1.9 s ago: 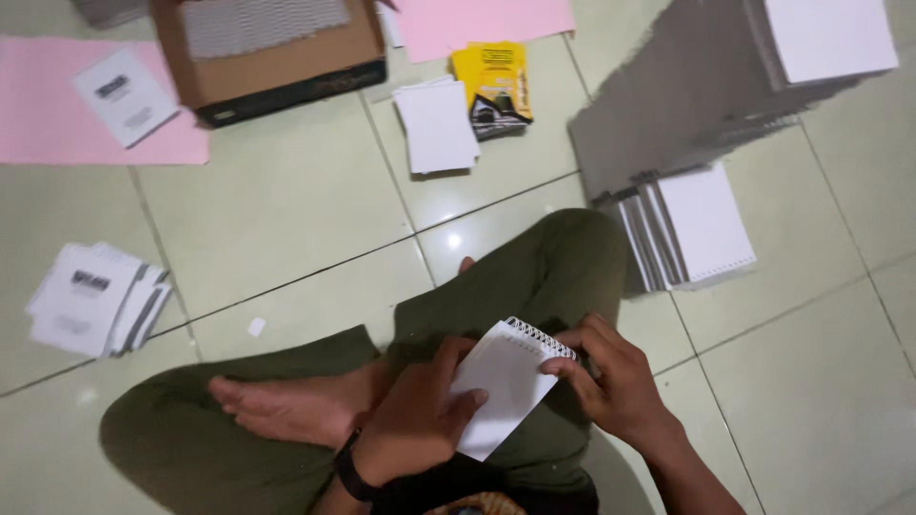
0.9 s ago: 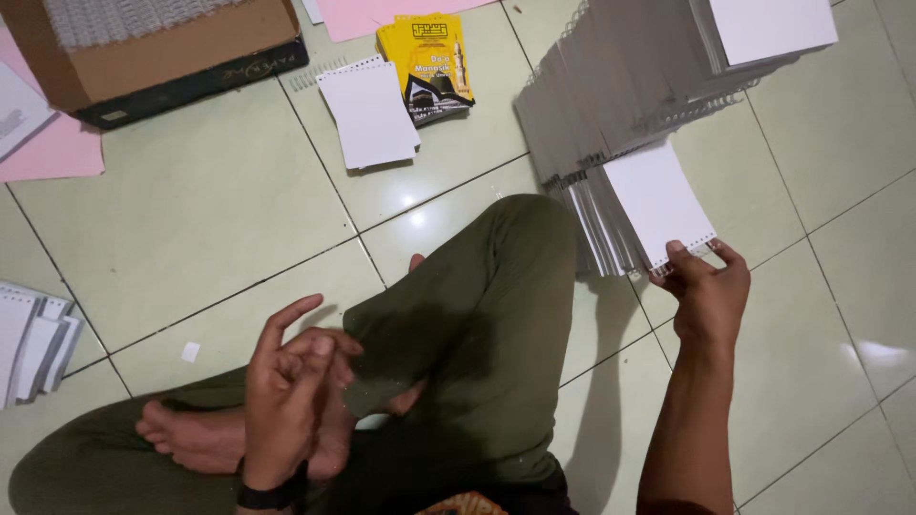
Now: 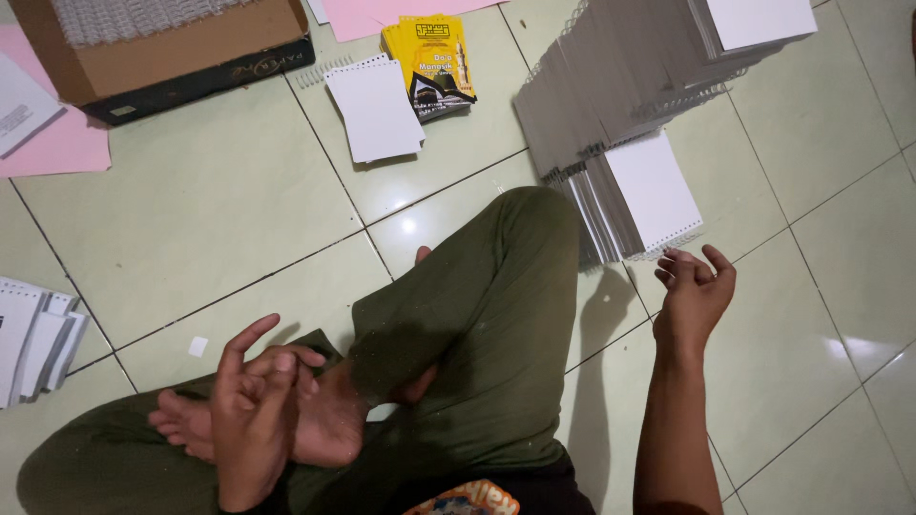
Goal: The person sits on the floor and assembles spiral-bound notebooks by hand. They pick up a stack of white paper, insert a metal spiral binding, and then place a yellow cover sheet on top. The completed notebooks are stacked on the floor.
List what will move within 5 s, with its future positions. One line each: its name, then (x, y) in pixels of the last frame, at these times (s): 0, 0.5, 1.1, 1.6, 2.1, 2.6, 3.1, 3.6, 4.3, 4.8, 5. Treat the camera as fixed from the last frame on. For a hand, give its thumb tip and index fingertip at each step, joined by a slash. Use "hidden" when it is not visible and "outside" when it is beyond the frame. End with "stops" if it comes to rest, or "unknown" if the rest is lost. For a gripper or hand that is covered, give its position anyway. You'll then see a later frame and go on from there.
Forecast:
stack of printed white pages: (16, 339) (16, 339) (16, 339) (16, 339) (16, 339) (16, 339) outside (52, 317) (272, 207) (280, 230) (280, 232)
left hand: (290, 353)/(277, 314) (297, 356)/(285, 315) (297, 355)/(287, 315) (291, 357)/(281, 318) (178, 375)/(171, 348) (14, 374)/(3, 354) (16, 377)/outside (26, 337)/outside (251, 224)/(240, 209) (272, 237)/(252, 223) (272, 238)/(257, 220)
right hand: (685, 261)/(704, 250) (675, 260)/(692, 253) (685, 257)/(698, 256) (674, 259)/(686, 257) (671, 272)/(682, 283) (98, 300)/(93, 283) (6, 303)/(17, 291) (67, 316)/(39, 251) (284, 215)/(284, 194) (295, 256)/(296, 230) (290, 255)/(287, 224)

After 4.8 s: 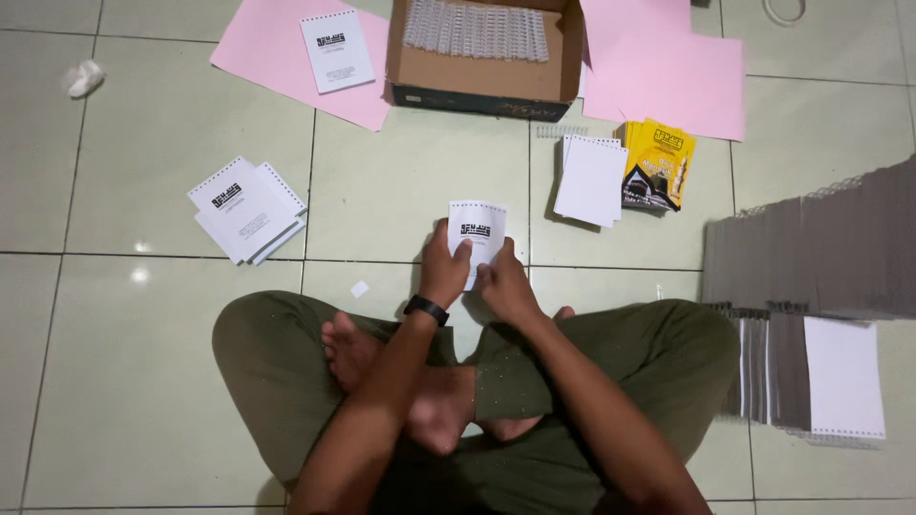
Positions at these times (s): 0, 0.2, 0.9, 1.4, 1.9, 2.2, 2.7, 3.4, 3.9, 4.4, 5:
stack of printed white pages: (477, 240) (479, 243) (491, 249) (490, 250) (487, 259) (485, 253) (480, 253) (474, 250) (470, 255) (467, 252) (476, 215)
yellow cover sheet: (660, 166) (660, 166) (660, 166) (664, 169) (491, 251) (489, 248) (483, 247) (477, 245) (473, 247) (441, 227) hidden
blank white punched sheet: (591, 182) (591, 182) (591, 182) (591, 182) (591, 182) (591, 182) (591, 182) (591, 187) (584, 190) (483, 241) (477, 228)
left hand: (469, 243)/(459, 225) (471, 244)/(464, 225) (482, 247)/(478, 229) (482, 249)/(477, 232) (479, 254)/(477, 231) (461, 228)/(472, 219) (475, 242)/(469, 224) (468, 243)/(458, 222) (454, 229)/(456, 223) (447, 226)/(450, 222) (457, 223)/(437, 203)
right hand: (482, 267)/(492, 247) (485, 265)/(492, 240) (663, 211)/(656, 184) (673, 213)/(664, 201) (511, 300)/(490, 281) (500, 292)/(486, 276) (595, 227)/(585, 202) (600, 207)/(601, 218) (590, 213)/(584, 216) (480, 291)/(475, 279) (481, 234)/(487, 213)

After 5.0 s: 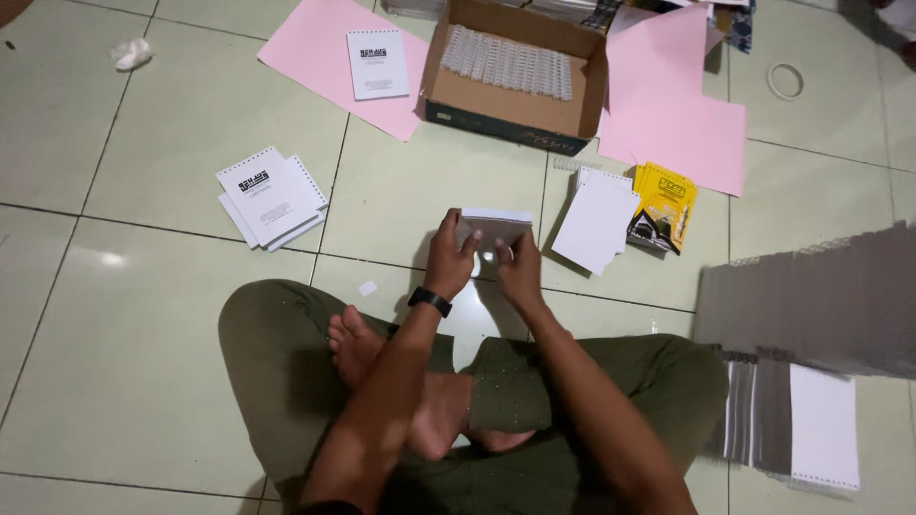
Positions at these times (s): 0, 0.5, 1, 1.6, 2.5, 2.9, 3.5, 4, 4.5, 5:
stack of printed white pages: (495, 226) (494, 223) (489, 230) (452, 212) (417, 368) (490, 436) (520, 480) (518, 488) (521, 497) (514, 509)
blank white punched sheet: (495, 239) (495, 235) (488, 237) (453, 213) (418, 371) (490, 439) (520, 483) (518, 492) (521, 499) (514, 511)
metal spiral binding: (577, 166) (577, 166) (577, 166) (539, 197) (468, 254) (505, 369) (551, 409) (555, 414) (551, 421) (548, 433)
left hand: (480, 231)/(461, 210) (480, 231)/(462, 214) (483, 237)/(464, 215) (447, 216)/(424, 207) (406, 366)/(351, 313) (479, 425)/(479, 388) (507, 472)/(492, 448) (506, 481)/(497, 461) (502, 490)/(504, 459) (497, 503)/(512, 446)
right hand: (499, 245)/(507, 225) (499, 238)/(507, 226) (496, 253)/(503, 240) (524, 190)/(516, 185) (475, 263)/(477, 247) (531, 395)/(522, 360) (547, 430)/(547, 412) (549, 444)/(538, 401) (547, 457)/(532, 417) (542, 470)/(520, 405)

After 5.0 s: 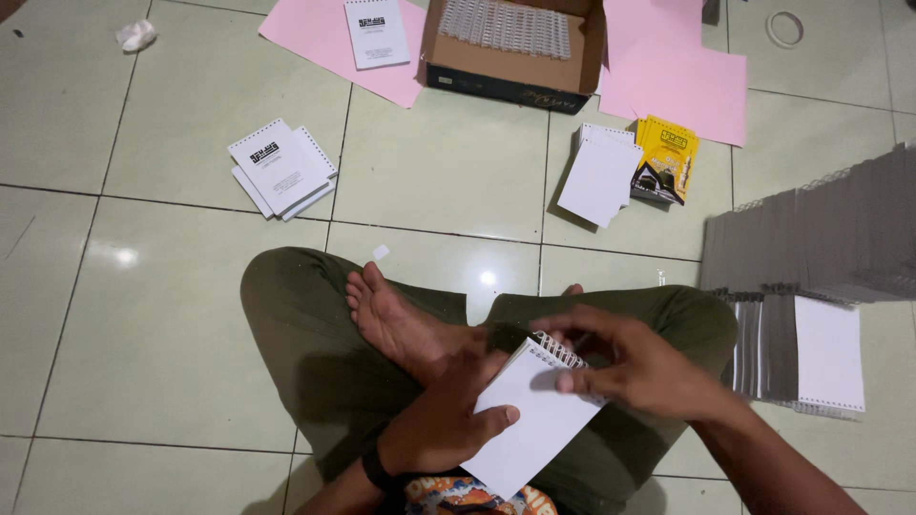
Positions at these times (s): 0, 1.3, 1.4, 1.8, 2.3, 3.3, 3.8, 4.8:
metal spiral binding: (560, 351) (561, 360) (559, 366) (558, 367) (554, 380) (570, 366) (582, 372) (572, 364)
left hand: (515, 410)/(526, 367) (500, 411)/(541, 348) (493, 420)/(533, 366) (501, 427)/(524, 366) (501, 430)/(527, 376) (508, 408)/(529, 354) (517, 410)/(538, 353) (518, 396)/(534, 348)
right hand: (556, 381)/(532, 330) (536, 375)/(547, 363) (538, 378)/(540, 369) (541, 379)/(550, 375) (540, 393)/(547, 388) (561, 390)/(569, 385) (577, 395)/(598, 394) (580, 394)/(601, 384)

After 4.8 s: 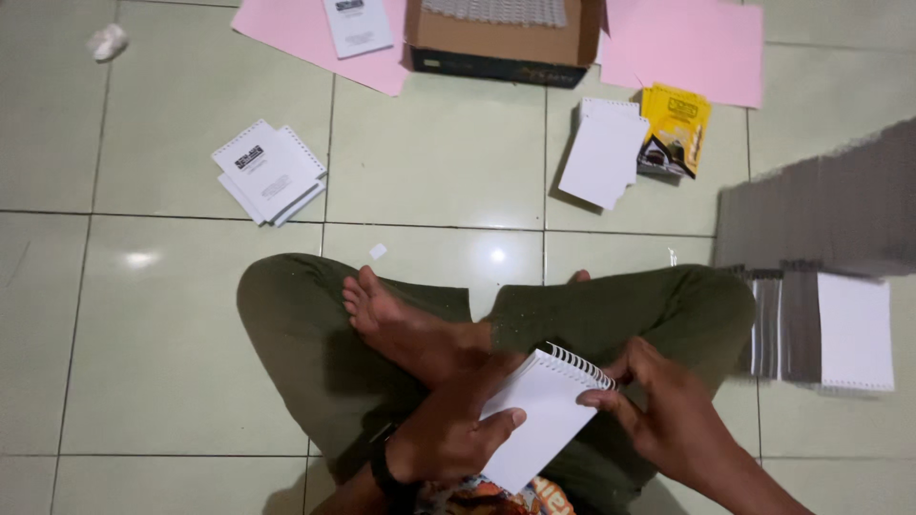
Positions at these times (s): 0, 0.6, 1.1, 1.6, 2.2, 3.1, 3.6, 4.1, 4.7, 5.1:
stack of printed white pages: (540, 418) (543, 417) (535, 414) (536, 407) (548, 410) (559, 437) (561, 421) (555, 418) (547, 419) (546, 421)
metal spiral binding: (578, 366) (579, 392) (568, 391) (562, 396) (570, 415) (581, 441) (576, 399) (578, 385) stops
left hand: (520, 410)/(536, 357) (514, 410)/(555, 376) (508, 418)/(538, 397) (496, 420)/(551, 373) (497, 429)/(545, 392) (510, 464)/(545, 416) (518, 446)/(552, 420) (516, 423)/(553, 395) (512, 422)/(543, 388) (517, 429)/(540, 396)
right hand: (588, 398)/(610, 386) (580, 403)/(598, 397) (557, 404)/(554, 388) (541, 429)/(548, 379) (572, 420)/(590, 395) (591, 448)/(569, 406) (578, 416)/(577, 401) (583, 414)/(565, 378) (588, 432)/(575, 366) (565, 411)/(557, 389)

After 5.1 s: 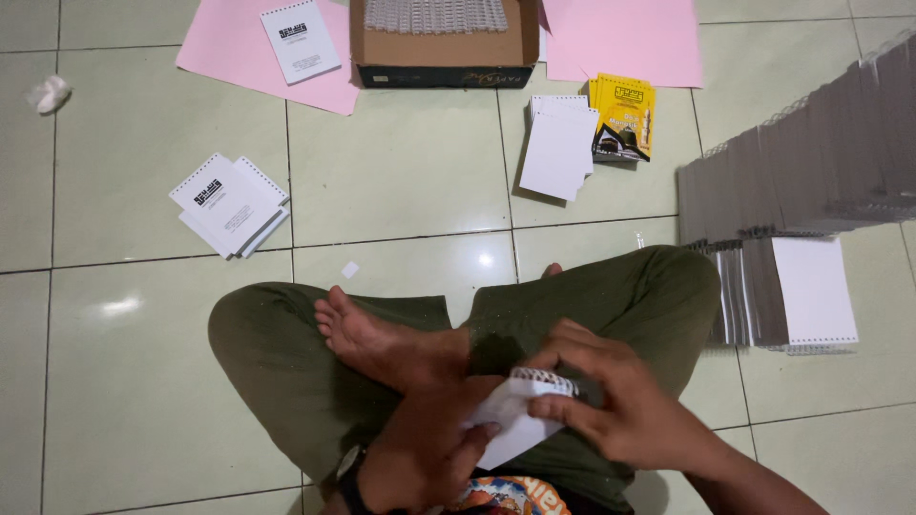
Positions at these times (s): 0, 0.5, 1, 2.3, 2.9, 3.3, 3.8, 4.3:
stack of printed white pages: (515, 418) (511, 396) (493, 400) (458, 179) (534, 275) (669, 434) outside (832, 295)
blank white punched sheet: (515, 428) (504, 414) (493, 400) (458, 183) (534, 275) (669, 434) outside (832, 295)
metal spiral binding: (544, 379) (537, 381) (585, 437) (455, 155) (534, 226) (722, 428) (787, 388) (842, 353)
left hand: (491, 430)/(511, 393) (473, 415)/(504, 403) (516, 446)/(522, 412) (446, 195)/(431, 178) (534, 294)/(523, 275) (633, 421)/(629, 411) (668, 416)/(656, 412) (640, 398)/(642, 401)
right hand: (527, 405)/(520, 384) (528, 404)/(522, 378) (571, 366)/(579, 348) (468, 192)/(475, 178) (570, 302)/(578, 268) (715, 433)/(701, 404) outside (870, 347)/(869, 359)

